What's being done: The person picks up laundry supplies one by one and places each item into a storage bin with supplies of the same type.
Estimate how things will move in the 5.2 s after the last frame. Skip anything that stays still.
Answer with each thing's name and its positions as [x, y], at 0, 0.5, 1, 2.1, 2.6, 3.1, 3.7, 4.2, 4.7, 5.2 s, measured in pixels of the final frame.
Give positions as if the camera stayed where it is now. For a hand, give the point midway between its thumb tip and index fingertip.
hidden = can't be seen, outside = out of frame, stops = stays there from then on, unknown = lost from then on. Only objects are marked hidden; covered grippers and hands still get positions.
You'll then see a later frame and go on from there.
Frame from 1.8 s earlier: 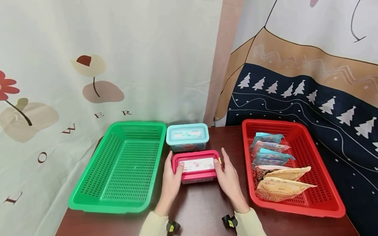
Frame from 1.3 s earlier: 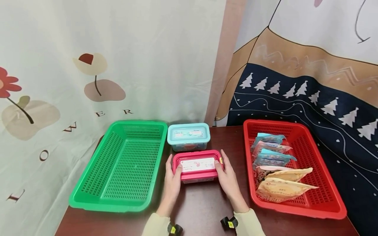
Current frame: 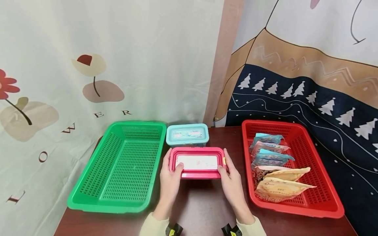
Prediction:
laundry pod box with pink-red lid: [197, 163] [187, 157] [164, 147] [129, 137] [125, 138] [129, 140] [132, 144] [131, 146] stops
left hand: [170, 156] [160, 149] [135, 134] [99, 123] [100, 128] [105, 130] [107, 137] [110, 130] [126, 124] [145, 127]
right hand: [217, 158] [211, 152] [188, 143] [147, 133] [141, 135] [141, 138] [141, 140] [139, 134] [159, 131] [198, 133]

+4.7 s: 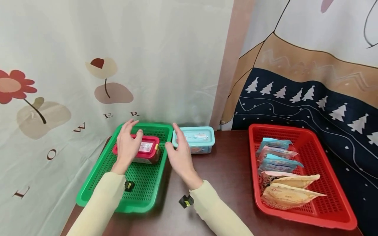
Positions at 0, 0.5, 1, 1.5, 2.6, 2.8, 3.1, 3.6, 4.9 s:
light blue laundry pod box: [196, 139] [196, 139] [196, 139] [193, 140] [201, 148] [204, 151] stops
left hand: [134, 125] [152, 128] [168, 138] [180, 151] [181, 151] [180, 150] [183, 149] [184, 148] [180, 150]
right hand: [166, 132] [204, 135] [212, 135] [209, 136] [218, 147] [221, 150] [222, 147] [220, 147] [221, 151]

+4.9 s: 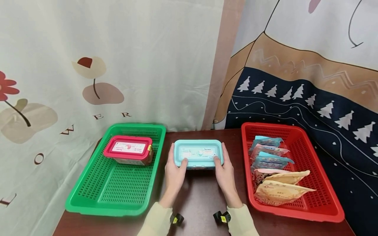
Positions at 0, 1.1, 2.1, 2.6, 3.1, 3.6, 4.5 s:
light blue laundry pod box: [198, 154] [179, 153] [136, 159] [124, 163] [116, 165] [113, 167] [116, 173]
left hand: [174, 151] [152, 148] [106, 150] [94, 154] [86, 156] [82, 157] [85, 162]
right hand: [214, 150] [200, 152] [159, 157] [147, 161] [140, 162] [135, 164] [131, 172]

